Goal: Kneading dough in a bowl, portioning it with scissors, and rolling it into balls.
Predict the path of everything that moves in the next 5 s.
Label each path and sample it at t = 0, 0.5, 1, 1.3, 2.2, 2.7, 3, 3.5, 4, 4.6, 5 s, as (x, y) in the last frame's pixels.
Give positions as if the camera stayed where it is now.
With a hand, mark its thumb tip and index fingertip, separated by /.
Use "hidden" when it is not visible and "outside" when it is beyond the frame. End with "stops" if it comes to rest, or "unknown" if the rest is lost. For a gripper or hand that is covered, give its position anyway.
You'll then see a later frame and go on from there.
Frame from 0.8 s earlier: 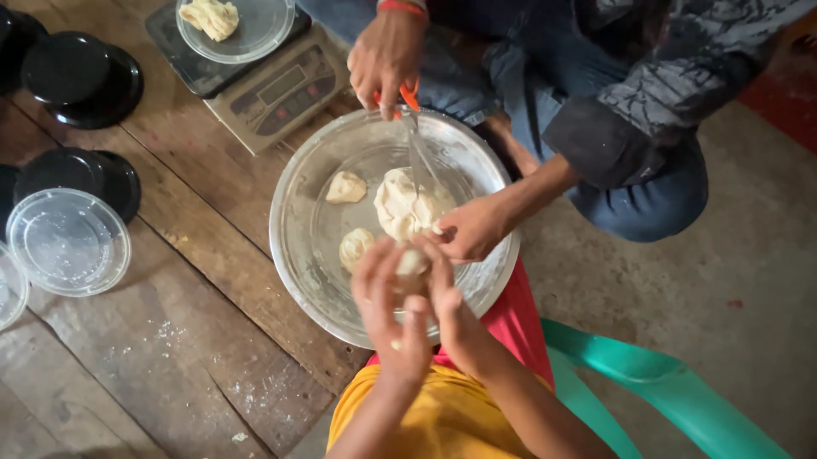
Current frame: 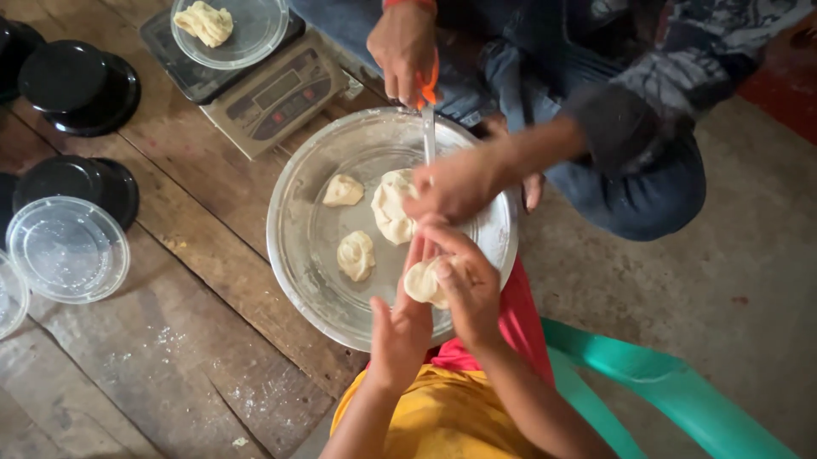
round dough ball: (429, 282) (431, 319) (429, 309) (409, 319) (429, 316) (463, 319) (430, 333) (445, 334) (449, 316) (427, 316) (415, 320)
left hand: (363, 294)/(418, 239) (404, 318)/(420, 271) (413, 328)/(408, 245) (400, 332)/(387, 239) (426, 343)/(409, 250) (443, 373)/(428, 268) (425, 381)/(395, 260) (452, 374)/(430, 275) (465, 344)/(447, 274) (405, 328)/(394, 242) (352, 337)/(362, 230)
right hand: (445, 270)/(435, 228) (423, 297)/(417, 229) (475, 288)/(437, 224) (452, 314)/(410, 262) (524, 298)/(431, 239) (544, 284)/(460, 198) (543, 313)/(434, 247) (545, 299)/(447, 241) (513, 279)/(451, 219) (533, 281)/(446, 228) (479, 313)/(420, 257)

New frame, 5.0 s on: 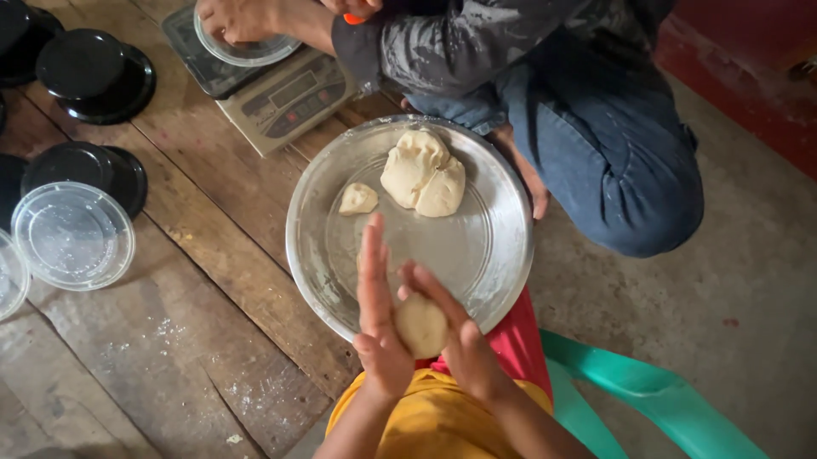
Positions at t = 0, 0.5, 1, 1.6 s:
round dough ball: (421, 325) (427, 326) (437, 335) (413, 338)
left hand: (361, 337)/(374, 232) (407, 368)/(405, 256) (413, 385)/(418, 274) (407, 386)/(389, 271)
right hand: (485, 321)/(427, 263) (484, 297)/(429, 247) (493, 301)/(439, 236) (467, 316)/(413, 274)

